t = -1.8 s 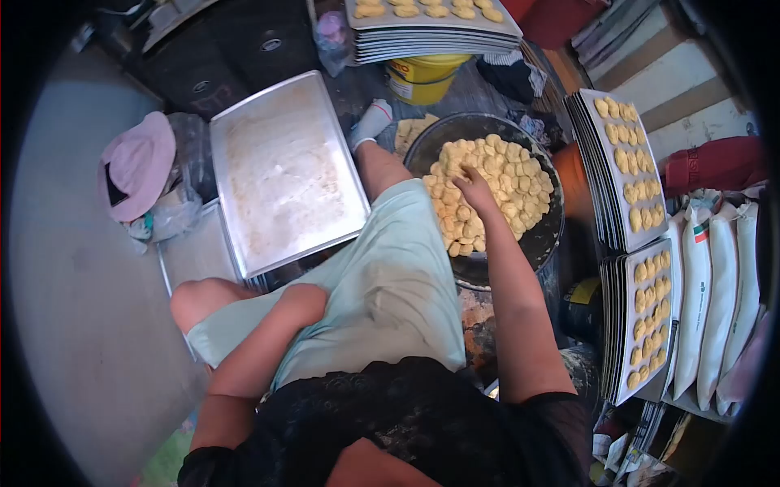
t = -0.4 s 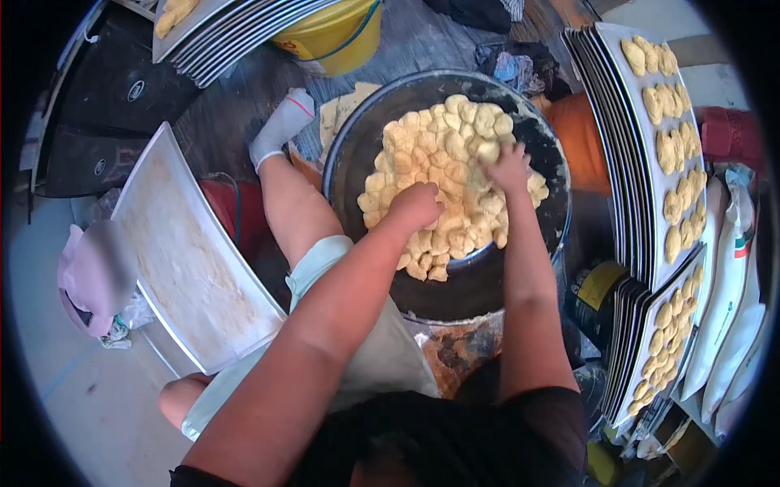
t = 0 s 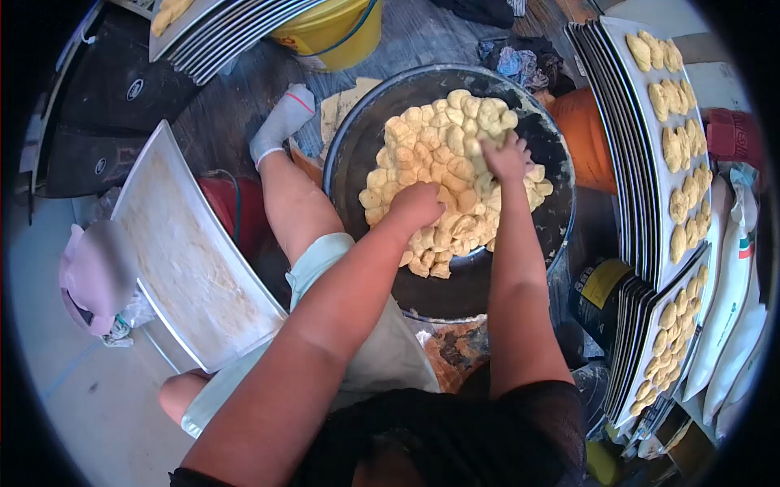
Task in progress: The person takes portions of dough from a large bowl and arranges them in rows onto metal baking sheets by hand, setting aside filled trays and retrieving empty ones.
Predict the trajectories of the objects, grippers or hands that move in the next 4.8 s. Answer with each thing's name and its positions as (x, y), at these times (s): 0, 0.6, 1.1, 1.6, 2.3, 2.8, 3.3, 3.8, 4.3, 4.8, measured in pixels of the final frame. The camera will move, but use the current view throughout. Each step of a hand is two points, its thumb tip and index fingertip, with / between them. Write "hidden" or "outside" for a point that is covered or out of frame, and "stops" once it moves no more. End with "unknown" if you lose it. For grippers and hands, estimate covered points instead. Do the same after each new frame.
bunch of yellow dough pieces: hidden hidden (438, 219) (438, 219) (438, 219) (449, 232) (447, 243) (452, 280) (179, 295) (205, 285)
left hand: (444, 209)/(434, 194) (442, 202)/(432, 189) (436, 184)/(421, 156) (444, 207)/(424, 201) (432, 215)/(418, 194) (436, 244)/(426, 200) (432, 247)/(442, 218) (445, 283)/(457, 230) (182, 323)/(153, 286) (148, 295)/(147, 283)
right hand: (478, 142)/(510, 134) (448, 188)/(458, 157) (439, 234)/(447, 202) (421, 251)/(425, 216) (502, 184)/(527, 174) (452, 208)/(476, 183) (444, 258)/(458, 224) (458, 279)/(471, 248) (196, 308)/(169, 284) (167, 265)/(168, 249)

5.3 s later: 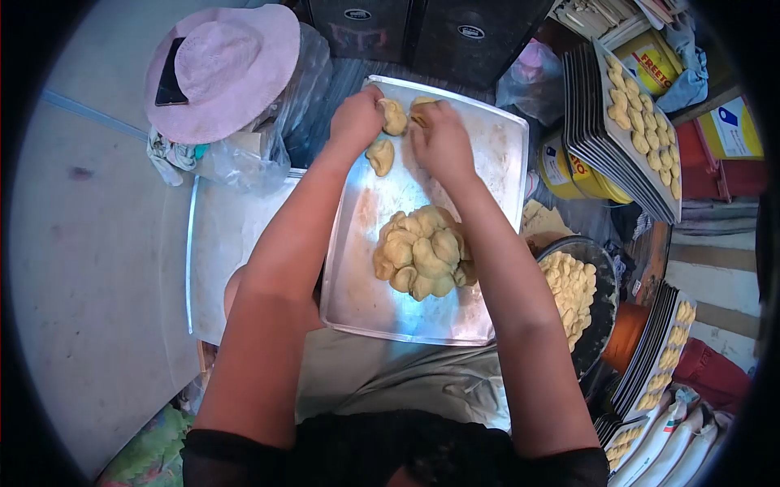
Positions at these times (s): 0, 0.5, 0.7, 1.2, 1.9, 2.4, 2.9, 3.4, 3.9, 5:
left hand: (380, 103)/(378, 100) (416, 109)/(419, 88) (422, 126)/(433, 112) (465, 130)/(471, 111) (414, 124)/(407, 91) (427, 131)/(433, 110) (412, 197)/(408, 196) (387, 160)/(393, 135) (426, 164)/(438, 147) (418, 115)/(415, 89)
right hand: (409, 129)/(412, 109) (457, 130)/(464, 109) (449, 196)/(446, 169) (491, 136)/(495, 120) (476, 212)/(478, 195) (488, 148)/(498, 121) (422, 159)/(440, 147) (468, 172)/(478, 164) (491, 235)/(494, 208) (490, 141)/(502, 125)

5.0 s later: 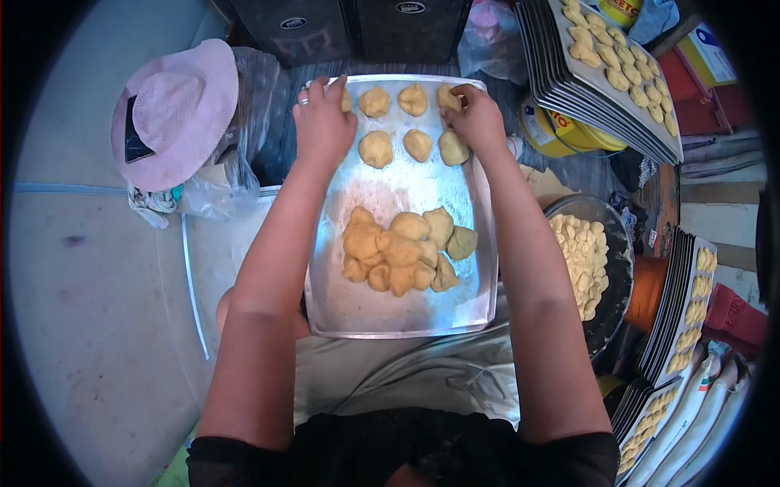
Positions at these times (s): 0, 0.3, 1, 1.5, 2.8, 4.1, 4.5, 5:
left hand: (356, 108)/(346, 83) (378, 112)/(377, 92) (348, 159)/(331, 126) (341, 200)/(335, 187) (405, 214)/(418, 195) (383, 267)/(387, 250) (415, 270)/(422, 256) (334, 223)/(324, 194)
right hand: (443, 114)/(453, 94) (448, 162)/(460, 130) (442, 159)/(455, 132) (425, 203)/(424, 182) (458, 212)/(463, 183) (420, 272)/(432, 258) (456, 266)/(464, 244) (461, 227)/(477, 192)

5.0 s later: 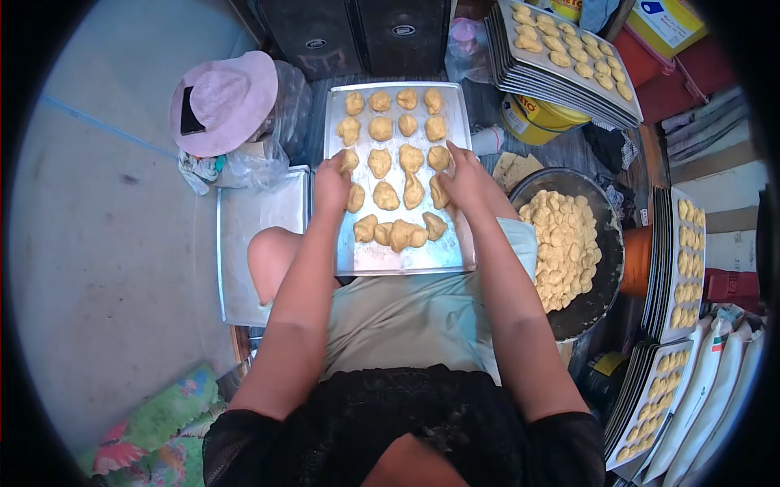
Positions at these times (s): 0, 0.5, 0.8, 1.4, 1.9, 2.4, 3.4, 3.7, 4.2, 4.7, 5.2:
bunch of yellow dough pieces: (400, 233) (400, 233) (402, 234) (407, 230) (412, 230) (395, 167) stops
left hand: (347, 172)/(340, 152) (387, 206)/(390, 188) (371, 239)/(374, 221) (390, 248)/(388, 227) (391, 247)/(385, 224) (354, 248)/(354, 229) (384, 247)/(389, 226) (383, 246)/(381, 220) (358, 248)/(356, 224) (363, 216)/(356, 194) (366, 209)/(366, 188)
right hand: (441, 171)/(449, 145) (414, 209)/(412, 184) (425, 244)/(417, 217) (424, 251)/(425, 221) (441, 248)/(446, 223) (450, 243)/(453, 217) (438, 247)/(443, 224) (413, 247)/(415, 218) (389, 248)/(377, 223) (432, 206)/(432, 176) (411, 211)/(412, 181)

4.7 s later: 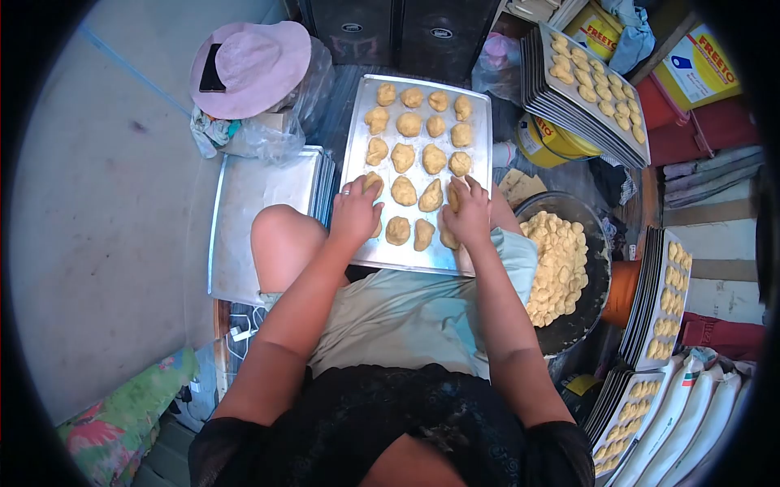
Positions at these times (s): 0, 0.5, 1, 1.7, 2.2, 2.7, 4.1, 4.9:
metal baking sheet: (264, 214) (264, 214) (264, 214) (233, 240) (168, 163) (412, 164) (416, 176) (424, 175)
left hand: (380, 207)/(377, 184) (383, 200)/(386, 180) (225, 237)/(211, 232) (208, 303)/(207, 304) (150, 314)/(120, 302) (310, 213)/(318, 212) (343, 215)/(335, 201) (426, 189)/(430, 160)
right hand: (449, 208)/(455, 180) (428, 210)/(434, 181) (404, 199)/(406, 174) (395, 222)/(397, 206) (348, 235)/(339, 203) (484, 200)/(487, 182) (562, 90)/(645, 81) (545, 196)/(565, 183)

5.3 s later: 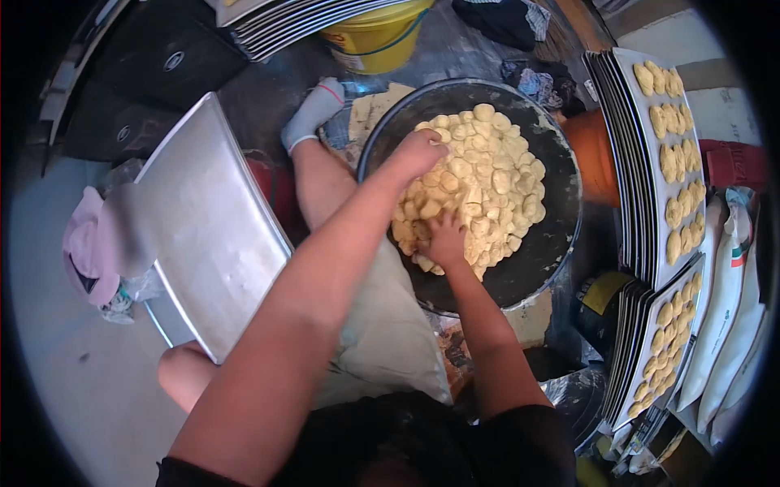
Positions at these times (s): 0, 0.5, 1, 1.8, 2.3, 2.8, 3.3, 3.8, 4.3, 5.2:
bunch of yellow dough pieces: hidden hidden hidden hidden hidden (451, 194) (451, 194) (454, 223) (459, 267) (171, 282)
left hand: (453, 148)/(443, 141) (450, 181)/(424, 169) (440, 163)/(416, 160) (426, 143)/(409, 147) (425, 143)/(411, 156) (445, 165)/(416, 159) (457, 182)/(428, 166) (435, 233)/(441, 202) (445, 261)/(464, 220) (188, 288)/(174, 275)
right hand: (418, 244)/(431, 220) (451, 219)/(469, 198) (473, 194)/(478, 186) (434, 176)/(448, 152) (427, 166)/(446, 142) (462, 173)/(482, 166) (441, 199)/(465, 174) (449, 245)/(458, 209) (472, 249)/(490, 214) (293, 193)/(288, 165)

